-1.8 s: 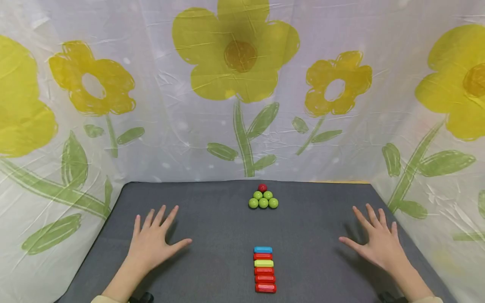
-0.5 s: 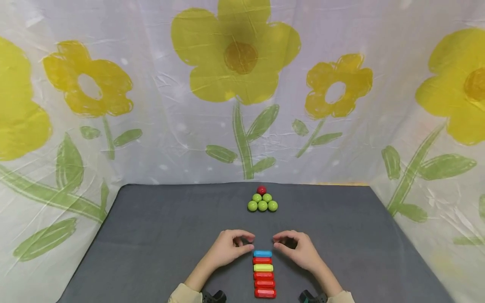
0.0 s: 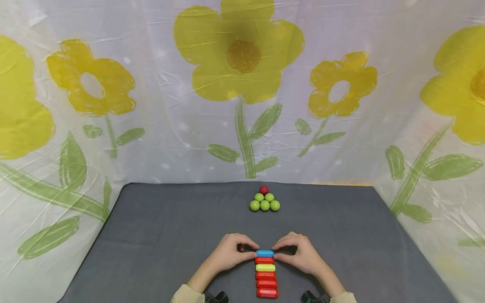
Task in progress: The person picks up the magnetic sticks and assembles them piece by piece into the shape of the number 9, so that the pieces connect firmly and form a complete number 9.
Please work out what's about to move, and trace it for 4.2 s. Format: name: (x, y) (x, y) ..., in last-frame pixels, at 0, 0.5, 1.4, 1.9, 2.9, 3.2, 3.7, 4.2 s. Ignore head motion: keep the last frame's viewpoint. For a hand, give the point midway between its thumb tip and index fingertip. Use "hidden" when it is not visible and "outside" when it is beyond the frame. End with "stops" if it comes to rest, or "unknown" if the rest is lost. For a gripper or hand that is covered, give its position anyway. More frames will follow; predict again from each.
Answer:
blue magnetic stick: (264, 253) (265, 253) (263, 236) stops
left hand: (253, 249) (253, 250) (252, 233) stops
right hand: (266, 250) (266, 251) (264, 233) (263, 234) (268, 217) (270, 204) stops

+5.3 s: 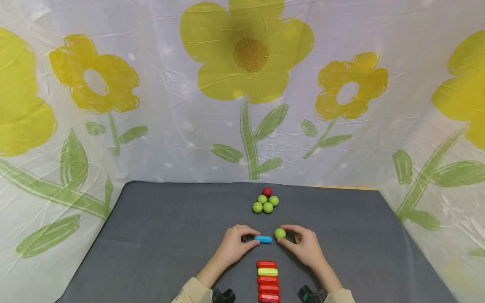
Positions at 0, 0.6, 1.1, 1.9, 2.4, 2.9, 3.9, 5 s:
green magnetic ball: (257, 207) (257, 207) (257, 207) (257, 207) (257, 207) (257, 207) (257, 207) (247, 226)
left hand: (255, 236) (255, 234) (254, 233) (254, 232) (248, 226) (247, 205) (253, 204) (243, 223)

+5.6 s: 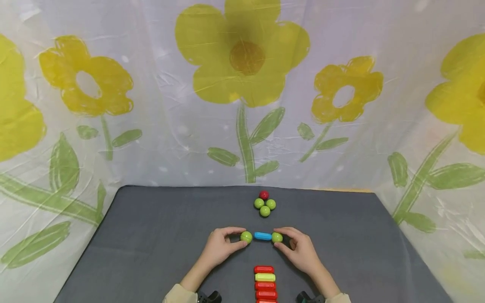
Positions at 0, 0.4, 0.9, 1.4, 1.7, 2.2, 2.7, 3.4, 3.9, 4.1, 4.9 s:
red magnetic stick: (264, 270) (264, 270) (264, 270) (264, 270) (264, 270) (264, 270) (264, 270) (265, 270) (265, 270) (265, 268) (241, 244)
left hand: (242, 235) (242, 235) (243, 235) (243, 235) (242, 234) (242, 230) (255, 261) (254, 267) (254, 267) (254, 265) (232, 244)

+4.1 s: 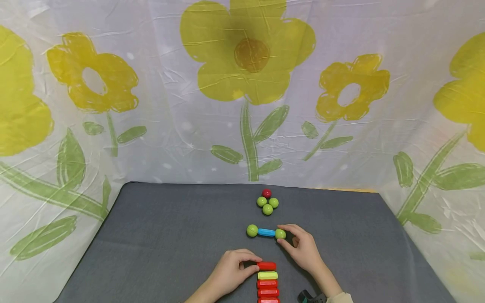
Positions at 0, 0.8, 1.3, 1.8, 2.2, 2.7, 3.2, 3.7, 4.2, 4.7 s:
red magnetic stick: (267, 266) (244, 241) (239, 239) (244, 243) (243, 244) (244, 244) (249, 245) stops
left hand: (256, 262) (235, 242) (231, 240) (237, 242) (241, 238) (244, 238) (248, 237) stops

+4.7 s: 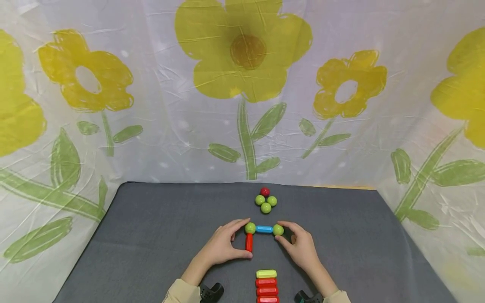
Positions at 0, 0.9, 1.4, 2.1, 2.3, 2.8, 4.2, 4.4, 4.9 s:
green magnetic ball: (272, 201) (272, 201) (272, 201) (272, 201) (272, 200) (272, 200) (259, 254) (258, 258) (254, 260)
right hand: (270, 228) (269, 228) (272, 223) (268, 197) (266, 197) (266, 199) (253, 252) (252, 255) (249, 257)

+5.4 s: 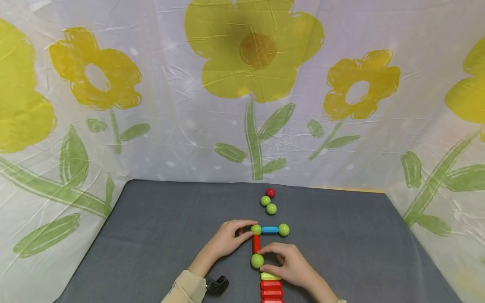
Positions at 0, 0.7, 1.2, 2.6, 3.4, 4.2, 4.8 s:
yellow magnetic stick: (271, 276) (271, 276) (271, 276) (271, 274) (271, 257) stops
left hand: (250, 226) (253, 237) stops
right hand: (252, 258) (252, 255) (257, 251) (269, 271) (270, 255) stops

